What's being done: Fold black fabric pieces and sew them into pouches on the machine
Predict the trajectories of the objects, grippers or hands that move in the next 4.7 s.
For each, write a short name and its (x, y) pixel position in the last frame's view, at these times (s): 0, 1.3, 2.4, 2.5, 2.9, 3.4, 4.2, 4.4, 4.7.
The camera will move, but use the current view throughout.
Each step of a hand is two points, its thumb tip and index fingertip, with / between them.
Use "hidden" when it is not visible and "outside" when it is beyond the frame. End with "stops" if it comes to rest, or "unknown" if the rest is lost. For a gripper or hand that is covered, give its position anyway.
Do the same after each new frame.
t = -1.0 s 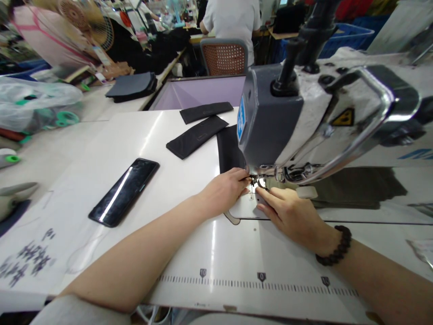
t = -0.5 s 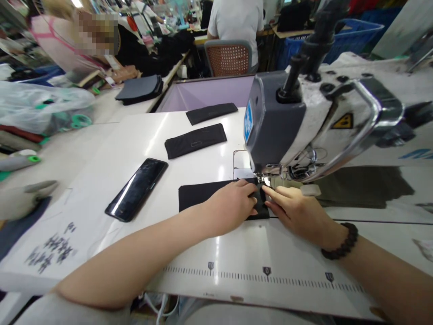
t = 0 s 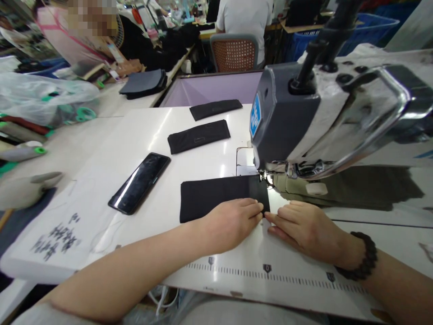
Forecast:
black fabric pouch: (223, 198) (222, 169) (243, 184) (242, 179) (243, 176) (246, 176) (247, 173) (247, 170) (247, 174)
left hand: (260, 224)/(263, 218) (252, 187)/(258, 182) (256, 215)/(256, 194) (255, 204)/(256, 186) (254, 201)/(256, 183) (254, 200)/(258, 184) (254, 199)/(258, 183) (254, 196)/(258, 182) (256, 204)/(259, 200)
right hand: (271, 227)/(268, 221) (267, 206)/(264, 192) (274, 213)/(267, 203) (274, 213)/(267, 203) (271, 210)/(265, 199) (270, 211)/(265, 201) (270, 210)/(266, 199) (270, 207)/(265, 197) (271, 218)/(266, 210)

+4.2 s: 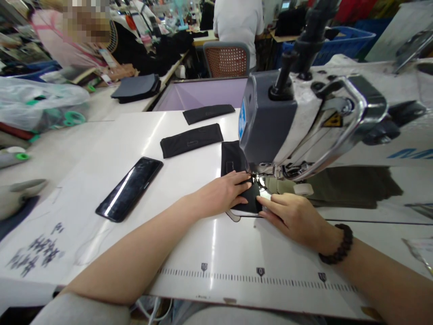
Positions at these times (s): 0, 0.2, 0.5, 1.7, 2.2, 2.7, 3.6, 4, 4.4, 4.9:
black fabric pouch: (239, 176) (240, 173) (239, 176) (233, 152) (232, 153) (213, 196) (216, 193) (216, 179) (216, 172) (215, 170)
left hand: (247, 201)/(251, 186) (247, 199)/(251, 184) (248, 207)/(252, 203) (248, 187)/(251, 182) (248, 187)/(250, 180) (250, 203)/(244, 196) (250, 218)/(256, 211) (247, 200)/(253, 194) (247, 186)/(251, 185) (239, 188)/(240, 187)
right hand: (263, 212)/(258, 202) (262, 209)/(258, 199) (263, 220)/(259, 212) (258, 203)/(256, 190) (259, 203)/(256, 190) (261, 203)/(258, 189) (262, 221)/(259, 211) (260, 208)/(258, 196) stops

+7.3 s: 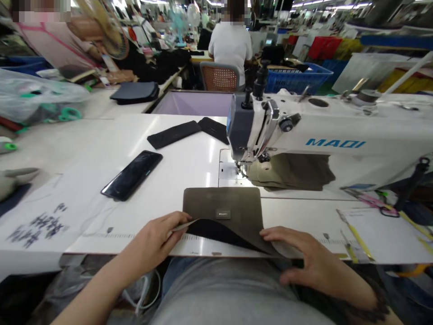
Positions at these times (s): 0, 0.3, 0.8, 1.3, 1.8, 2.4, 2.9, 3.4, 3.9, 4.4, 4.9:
black and olive fabric piece: (223, 219) (224, 206) (224, 203) (221, 203) stops
left hand: (185, 225)/(194, 222) (184, 210)/(188, 211) (183, 207)/(193, 197) (183, 209)/(191, 201) (183, 210)/(191, 200) (184, 206)/(191, 201) (186, 205)/(191, 200) (190, 202)/(191, 200) (191, 203)/(197, 198) (222, 209)/(216, 207) (227, 213)/(223, 191)
right hand: (280, 280)/(265, 241) (255, 211)/(254, 201) (251, 208)/(247, 198) (245, 207)/(244, 195) (245, 208)/(245, 196) (246, 204)/(242, 195) (247, 203)/(242, 195) (249, 197)/(243, 195) (247, 194)/(243, 195) (241, 198)/(234, 190) (229, 207)/(225, 193)

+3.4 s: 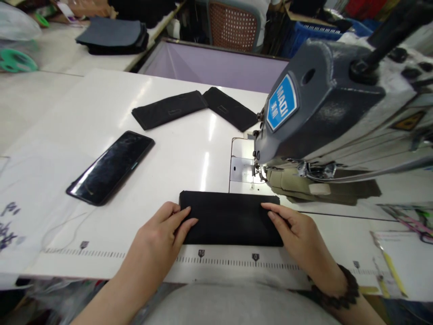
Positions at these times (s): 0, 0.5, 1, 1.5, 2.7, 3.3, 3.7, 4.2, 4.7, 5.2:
black and olive fabric piece: (230, 218) (235, 220) (229, 215) (230, 216) (241, 182) (243, 168) (243, 165) (244, 166) (244, 163) (240, 150)
left hand: (194, 218)/(194, 210) (195, 218)/(202, 207) (235, 225)/(225, 219) (240, 228)/(236, 199) (244, 187)/(243, 172) (253, 191)/(250, 168) (253, 189)/(251, 167) (252, 188)/(251, 166) (255, 200)/(251, 198) (252, 187)/(249, 184)
right hand: (271, 213)/(261, 205) (269, 208)/(261, 206) (261, 213)/(252, 201) (244, 223)/(238, 202) (265, 225)/(255, 217) (264, 206)/(257, 193) (263, 206)/(257, 192) (262, 206)/(257, 191) (263, 213)/(257, 200) (261, 199)/(257, 186)

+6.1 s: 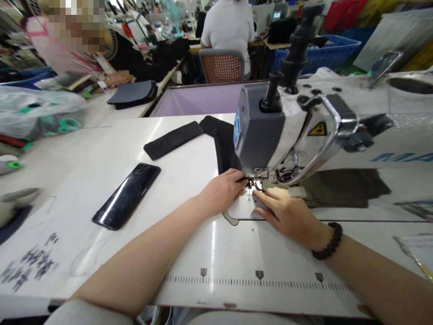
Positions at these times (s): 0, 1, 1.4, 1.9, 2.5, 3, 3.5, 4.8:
black and olive fabric piece: (229, 158) (214, 205) (213, 194) (212, 179) (212, 175) (211, 192) (238, 215) (237, 183)
left hand: (247, 190)/(248, 184) (248, 230)/(253, 222) (247, 214)/(252, 207) (245, 197)/(248, 195) (241, 191)/(247, 185) (196, 195)/(209, 163) (253, 239)/(251, 218) (248, 197)/(250, 183)
right hand: (257, 208)/(254, 194) (262, 231)/(258, 220) (260, 218)/(257, 208) (259, 213)/(257, 202) (259, 213)/(256, 202) (261, 214)/(257, 202) (263, 228)/(260, 219) (258, 211)/(254, 201)

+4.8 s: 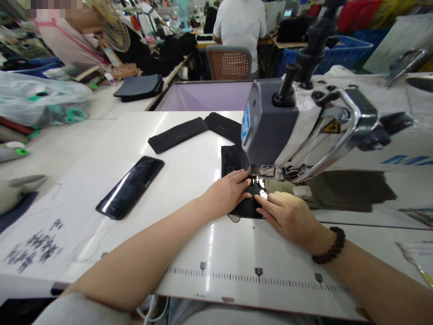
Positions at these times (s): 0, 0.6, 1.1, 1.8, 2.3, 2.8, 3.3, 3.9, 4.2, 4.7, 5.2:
black and olive fabric piece: (240, 181) (240, 179) (238, 174) (236, 158) (235, 156) (213, 190) (214, 194) (217, 200) (215, 197) (217, 201) (217, 194)
left hand: (251, 195)/(253, 182) (252, 208)/(250, 203) (250, 212)/(249, 207) (250, 193)/(249, 190) (250, 188)/(249, 185) (252, 203)/(246, 199) (249, 206)/(247, 198) (256, 217)/(250, 205) (249, 219)/(246, 216) (254, 224)/(253, 222) (249, 219)/(255, 212)
right hand: (259, 209)/(256, 200) (263, 219)/(258, 210) (261, 217)/(258, 206) (259, 208)/(257, 194) (259, 209)/(257, 195) (259, 209)/(258, 193) (259, 209)/(256, 195) (265, 216)/(258, 205) (263, 224)/(257, 214) (264, 221)/(262, 218) (261, 225)/(259, 216)

